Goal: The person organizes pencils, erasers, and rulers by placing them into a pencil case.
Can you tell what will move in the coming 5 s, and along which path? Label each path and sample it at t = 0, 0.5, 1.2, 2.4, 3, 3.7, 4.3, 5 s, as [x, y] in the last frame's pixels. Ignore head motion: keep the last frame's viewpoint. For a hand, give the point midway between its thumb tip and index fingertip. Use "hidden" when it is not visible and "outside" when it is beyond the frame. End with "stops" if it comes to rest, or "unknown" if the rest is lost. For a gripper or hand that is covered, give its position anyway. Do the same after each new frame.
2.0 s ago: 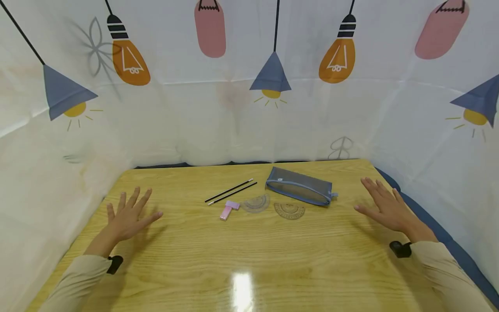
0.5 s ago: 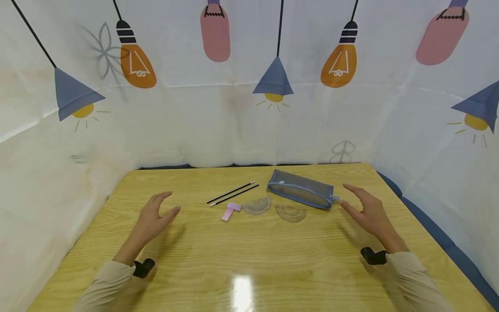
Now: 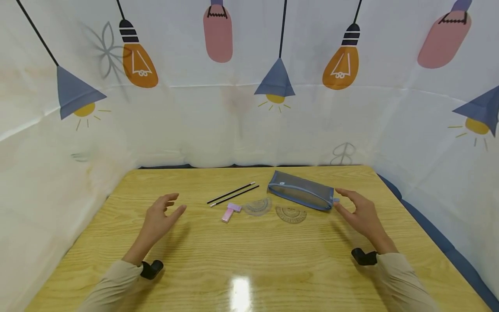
left hand: [180, 202] [190, 205] [204, 210] [219, 217] [223, 218] [226, 219] stops
right hand: [340, 199] [336, 201] [335, 202] [330, 204] [330, 205] [330, 204] [329, 201] [328, 200]

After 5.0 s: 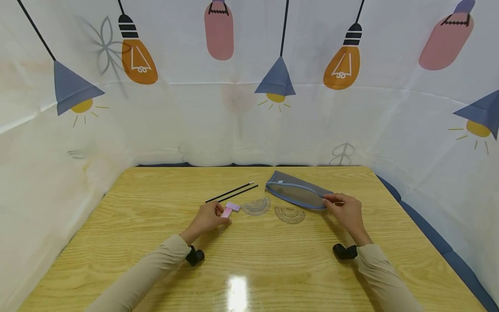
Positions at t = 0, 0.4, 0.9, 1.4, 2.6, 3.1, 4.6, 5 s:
pink eraser: [226, 213] [225, 213] [226, 214] [225, 214] [229, 205] [235, 200] [255, 193] [259, 192]
left hand: [226, 220] [225, 220] [223, 220] [223, 221] [228, 211] [234, 206] [255, 199] [259, 197]
right hand: [327, 201] [326, 198] [327, 196] [327, 195] [330, 191] stops

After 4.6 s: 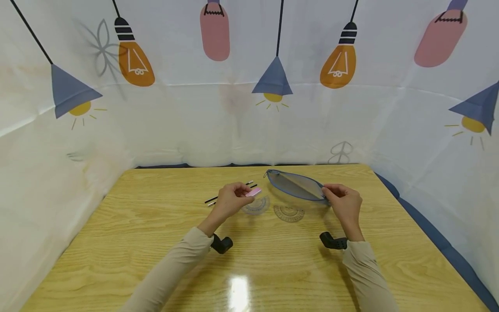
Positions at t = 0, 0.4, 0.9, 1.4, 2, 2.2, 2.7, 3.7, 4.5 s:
pink eraser: [253, 192] [257, 191] [263, 190] [270, 188] [279, 187] [281, 187] [285, 186] [289, 192] [292, 194]
left hand: [253, 198] [258, 196] [265, 194] [271, 192] [279, 192] [282, 191] [286, 191] [290, 193] [292, 194]

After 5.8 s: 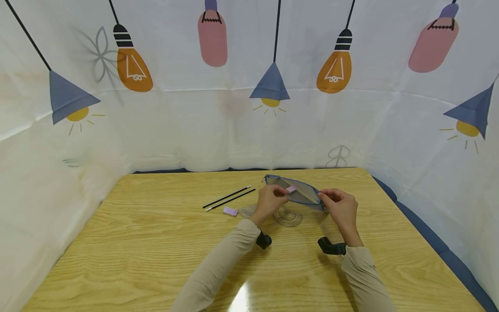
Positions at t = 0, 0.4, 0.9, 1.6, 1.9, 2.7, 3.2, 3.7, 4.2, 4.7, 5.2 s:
left hand: [290, 198] [290, 199] [288, 198] [283, 197] [283, 198] [277, 201] [269, 202] [261, 205] [252, 206] [245, 206] [240, 208]

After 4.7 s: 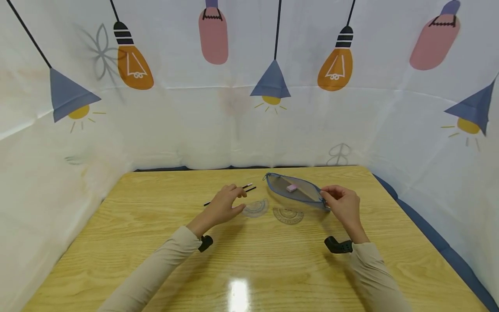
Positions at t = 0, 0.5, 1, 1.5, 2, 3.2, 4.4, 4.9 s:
left hand: [246, 204] [241, 206] [238, 205] [234, 207] stops

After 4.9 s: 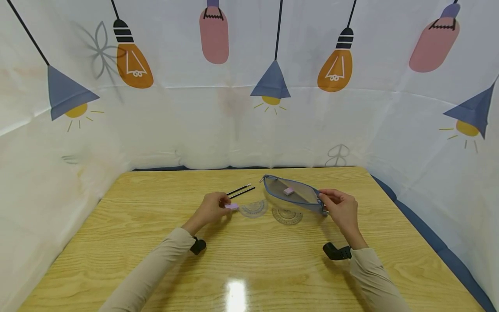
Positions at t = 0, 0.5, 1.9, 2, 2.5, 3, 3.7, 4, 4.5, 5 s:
lilac eraser: [231, 206] [234, 205] [250, 199] [251, 198] [259, 195] [264, 193] [271, 193] [272, 194] [275, 195] [278, 197]
left hand: [230, 210] [233, 209] [249, 202] [250, 201] [257, 198] [262, 196] [268, 195] [270, 196] [273, 196] [277, 197]

